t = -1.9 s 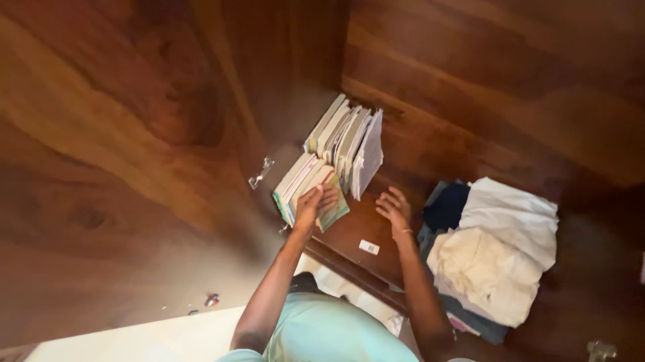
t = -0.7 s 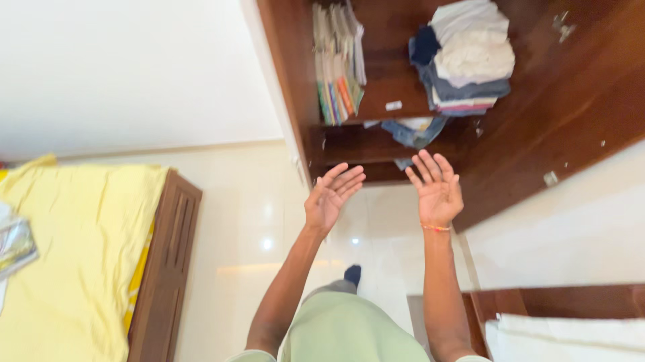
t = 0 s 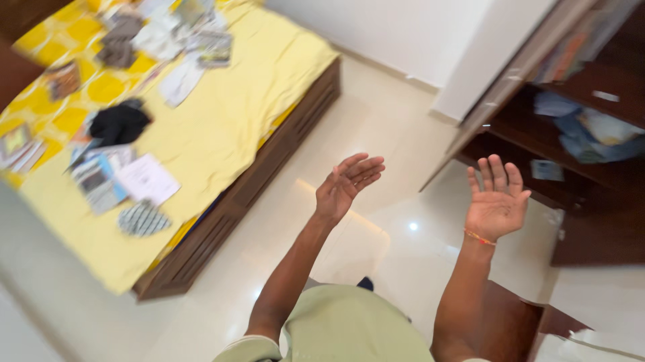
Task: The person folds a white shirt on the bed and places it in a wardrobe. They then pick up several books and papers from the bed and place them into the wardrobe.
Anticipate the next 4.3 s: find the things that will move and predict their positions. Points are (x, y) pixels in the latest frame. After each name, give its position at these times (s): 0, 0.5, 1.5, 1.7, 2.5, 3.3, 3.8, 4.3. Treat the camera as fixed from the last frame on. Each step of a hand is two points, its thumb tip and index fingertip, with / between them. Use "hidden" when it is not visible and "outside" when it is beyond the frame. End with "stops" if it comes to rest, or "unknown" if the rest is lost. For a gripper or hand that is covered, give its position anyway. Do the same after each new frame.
left hand: (334, 165)/(367, 153) (57, 311)/(89, 272) outside outside outside outside outside outside
right hand: (531, 192)/(510, 165) (272, 195)/(257, 181) outside outside outside outside outside outside

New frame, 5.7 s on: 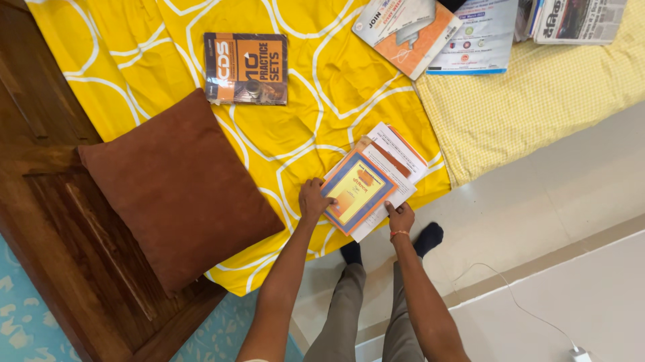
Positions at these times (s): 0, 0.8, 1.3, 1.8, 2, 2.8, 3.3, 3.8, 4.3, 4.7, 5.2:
blue and yellow book with orange border: (356, 192) (393, 220) outside outside outside hidden hidden hidden hidden hidden hidden
white booklet of printed questions: (387, 204) (482, 216) outside outside hidden hidden hidden hidden hidden hidden hidden
left hand: (335, 201)/(322, 184) (371, 241)/(357, 228) (599, 261)/(564, 200) outside outside unknown
right hand: (386, 200)/(390, 202) (510, 234)/(518, 223) outside outside unknown

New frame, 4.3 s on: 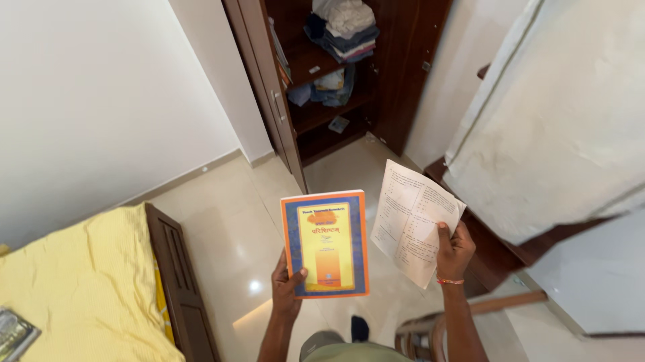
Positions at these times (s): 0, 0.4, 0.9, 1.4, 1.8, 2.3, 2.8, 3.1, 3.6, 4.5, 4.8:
blue and yellow book with orange border: (326, 244) (342, 165) (336, 85) (327, 45) (313, 32) (292, 19) (282, 19) (275, 27) (271, 28) (268, 27) (268, 24)
white booklet of printed questions: (415, 222) (408, 131) (379, 59) (346, 16) (313, 5) (277, 6) (269, 11) (271, 24) (268, 28) (263, 26) (262, 22)
left hand: (307, 269)/(295, 242) (323, 179)/(319, 166) (320, 93)/(320, 91) (316, 53)/(315, 54) (308, 44)/(307, 43) (290, 32)/(285, 30) (284, 28)/(271, 22) (280, 40)/(272, 36) (281, 37)/(272, 38) (271, 41)/(271, 43) (274, 27)/(266, 31)
right hand: (441, 222)/(442, 218) (427, 132)/(426, 132) (392, 54)/(393, 59) (355, 15)/(354, 12) (324, 3)/(320, 0) (292, 0)/(288, 4) (281, 17)/(274, 11) (269, 18)/(266, 14) (275, 29)/(269, 23) (279, 45)/(269, 26) (281, 45)/(273, 29)

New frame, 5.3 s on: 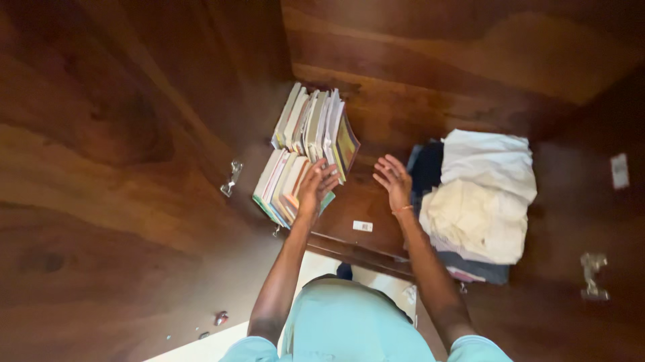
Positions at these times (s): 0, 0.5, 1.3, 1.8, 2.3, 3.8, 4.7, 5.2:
left hand: (317, 170)/(323, 160) (279, 249)/(304, 229) outside outside outside unknown
right hand: (387, 168)/(387, 157) (417, 237)/(397, 213) outside outside outside outside outside outside

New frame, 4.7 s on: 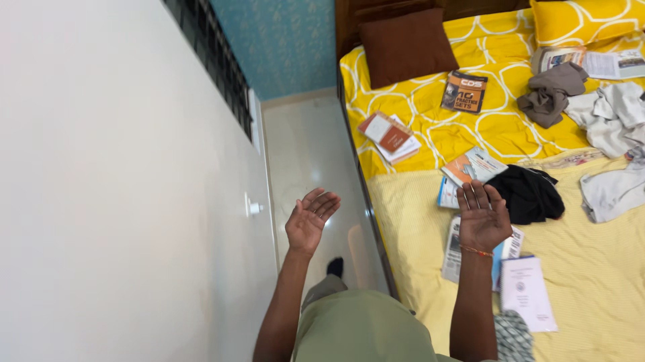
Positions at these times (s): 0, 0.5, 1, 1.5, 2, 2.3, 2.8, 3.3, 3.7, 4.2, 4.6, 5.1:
red and white physics textbook: (385, 133) (385, 133) (385, 133) (385, 133) (385, 133) (385, 133) (384, 132) (377, 119) (380, 114) (396, 151) (396, 211) (440, 327)
white exam paper marked A: (401, 150) (401, 150) (401, 150) (401, 150) (401, 150) (401, 150) (404, 148) (404, 123) (408, 103) (420, 109) (448, 172) (508, 282)
left hand: (295, 199)/(321, 188) (289, 94)/(312, 90) (329, 20)/(348, 24) (380, 2)/(392, 14) (407, 53)/(407, 66) (406, 98)/(407, 102) (399, 113)/(408, 117) (388, 103)/(390, 104) (391, 84)/(392, 94) (405, 89)/(421, 91) (443, 130)/(469, 132) (504, 229)/(540, 240)
right hand: (504, 200)/(489, 186) (471, 126)/(461, 117) (463, 77)/(462, 68) (446, 88)/(451, 82) (397, 110)/(401, 112) (384, 118)/(386, 128) (375, 121)/(373, 132) (370, 113)/(371, 117) (368, 108)/(370, 111) (372, 137)/(376, 142) (373, 186)/(379, 194) (415, 294)/(418, 304)

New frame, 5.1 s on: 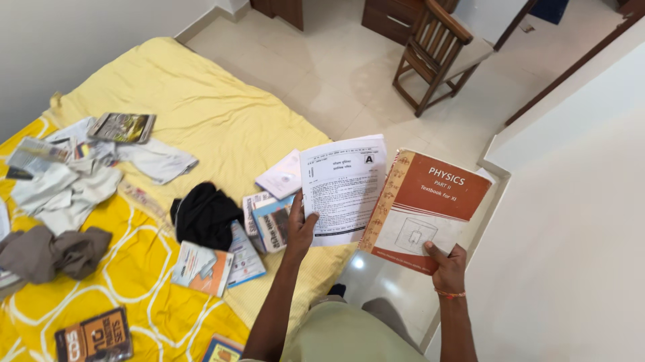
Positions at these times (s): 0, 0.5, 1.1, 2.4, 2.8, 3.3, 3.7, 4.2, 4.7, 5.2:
red and white physics textbook: (425, 212) (488, 131) (500, 46) outside outside outside outside outside outside outside
white exam paper marked A: (343, 190) (407, 118) (434, 52) outside outside outside outside outside outside outside
left hand: (316, 215)/(306, 189) (386, 136)/(378, 112) (420, 68)/(408, 50) outside outside outside outside outside outside outside
right hand: (428, 242)/(429, 236) (492, 156)/(490, 152) (508, 65)/(503, 65) outside outside outside outside outside outside outside

